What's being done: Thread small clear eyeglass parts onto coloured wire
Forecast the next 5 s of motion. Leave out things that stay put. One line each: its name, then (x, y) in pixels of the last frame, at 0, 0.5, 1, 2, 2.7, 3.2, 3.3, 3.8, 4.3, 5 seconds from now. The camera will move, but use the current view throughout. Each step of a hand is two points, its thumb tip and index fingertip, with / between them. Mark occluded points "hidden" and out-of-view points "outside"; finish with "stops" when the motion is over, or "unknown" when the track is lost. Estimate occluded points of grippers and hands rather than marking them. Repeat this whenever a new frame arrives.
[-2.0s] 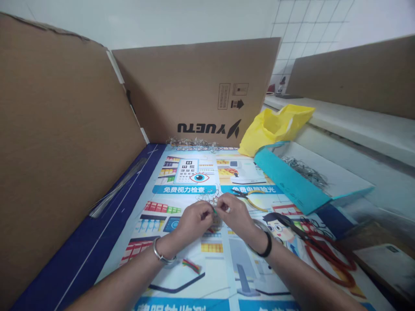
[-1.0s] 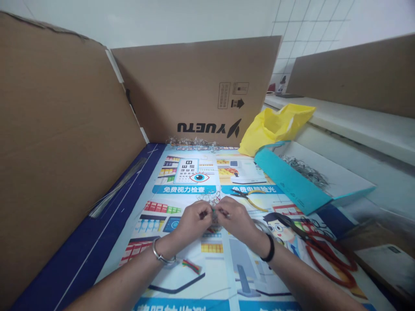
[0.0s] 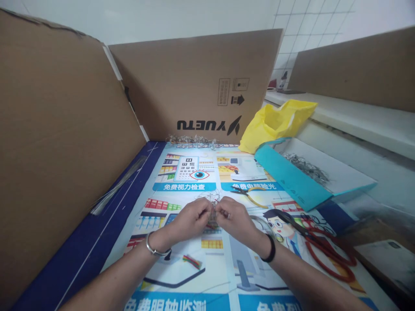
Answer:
left hand: (207, 212)/(210, 219) (206, 211)/(210, 217) (207, 210)/(213, 217) (206, 210)/(213, 213) (211, 209)/(209, 212) (209, 210)/(209, 208) (208, 210)/(209, 208) (206, 209)/(213, 209) (209, 213)/(212, 220) (209, 211)/(213, 217)
right hand: (223, 214)/(221, 219) (221, 212)/(219, 218) (220, 213)/(220, 220) (217, 211)/(214, 217) (214, 211)/(211, 214) (215, 212)/(212, 215) (215, 211)/(213, 214) (215, 209)/(216, 213) (218, 210)/(217, 212) (219, 212)/(217, 214)

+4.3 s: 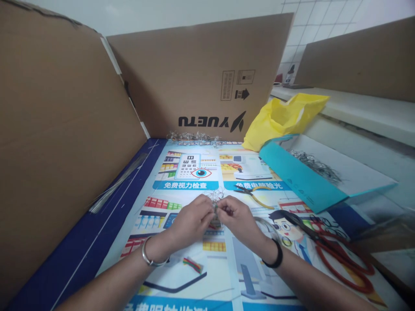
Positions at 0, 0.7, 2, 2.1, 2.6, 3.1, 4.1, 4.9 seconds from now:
left hand: (211, 213)/(214, 220) (211, 211)/(215, 218) (209, 213)/(213, 217) (209, 213)/(212, 217) (210, 215)/(211, 217) (212, 217)/(213, 217) (208, 216)/(211, 214) (211, 217)/(210, 213)
right hand: (220, 210)/(219, 213) (222, 212)/(220, 215) (220, 212)/(213, 214) (219, 211)/(214, 215) (218, 212)/(213, 215) (222, 213)/(220, 221) (224, 214)/(218, 217) (224, 213)/(217, 215)

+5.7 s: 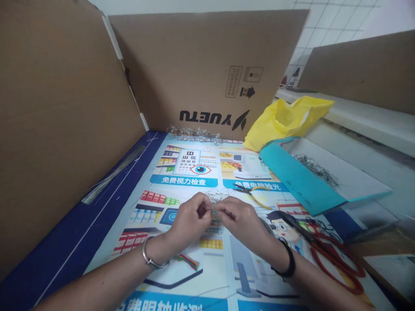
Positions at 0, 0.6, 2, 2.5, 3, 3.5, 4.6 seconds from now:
left hand: (206, 213)/(209, 211) (212, 215)/(216, 219) (212, 208)/(215, 212) (210, 209)/(214, 213) (209, 209)/(214, 211) (214, 211)/(219, 211) (214, 212)/(213, 213)
right hand: (222, 211)/(215, 217) (226, 214)/(217, 216) (221, 209)/(219, 204) (223, 212)/(213, 206) (225, 211)/(219, 212) (225, 212)/(220, 212) (227, 214)/(224, 218)

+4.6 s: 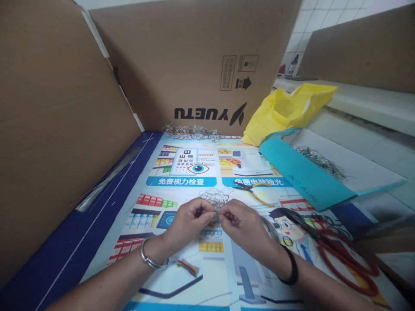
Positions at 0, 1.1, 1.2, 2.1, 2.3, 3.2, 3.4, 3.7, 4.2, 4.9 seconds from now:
right hand: (226, 215)/(223, 220) (226, 216)/(221, 221) (225, 216)/(221, 221) (220, 219)/(216, 223) (222, 216)/(216, 214) (222, 215)/(218, 221) (222, 214)/(217, 221) (221, 209)/(215, 213) (220, 210)/(215, 216) (220, 210)/(214, 216)

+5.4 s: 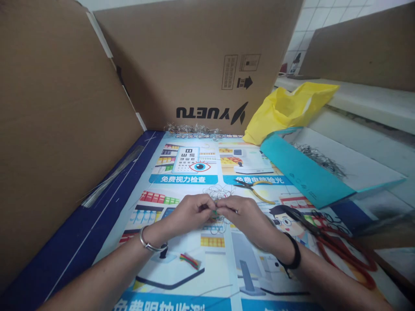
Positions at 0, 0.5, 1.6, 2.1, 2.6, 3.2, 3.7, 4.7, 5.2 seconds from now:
right hand: (221, 208)/(216, 215) (222, 208)/(217, 216) (223, 205)/(228, 220) (223, 208)/(227, 219) (223, 210)/(223, 217) (223, 210)/(222, 218) (223, 214)/(223, 221) (221, 208)/(218, 214) (225, 210)/(221, 215)

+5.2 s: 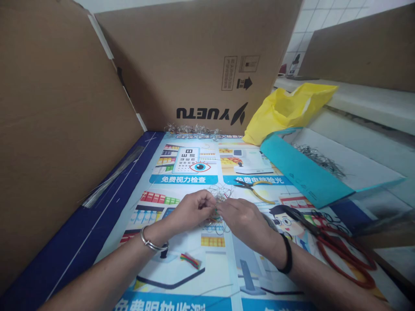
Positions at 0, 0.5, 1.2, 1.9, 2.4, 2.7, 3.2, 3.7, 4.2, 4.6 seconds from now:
left hand: (213, 211)/(214, 208) (212, 214)/(215, 208) (212, 208)/(215, 216) (217, 213)/(216, 221) (214, 216)/(220, 220) (213, 219)/(219, 226) (215, 218)/(218, 227) (215, 214)/(217, 222) stops

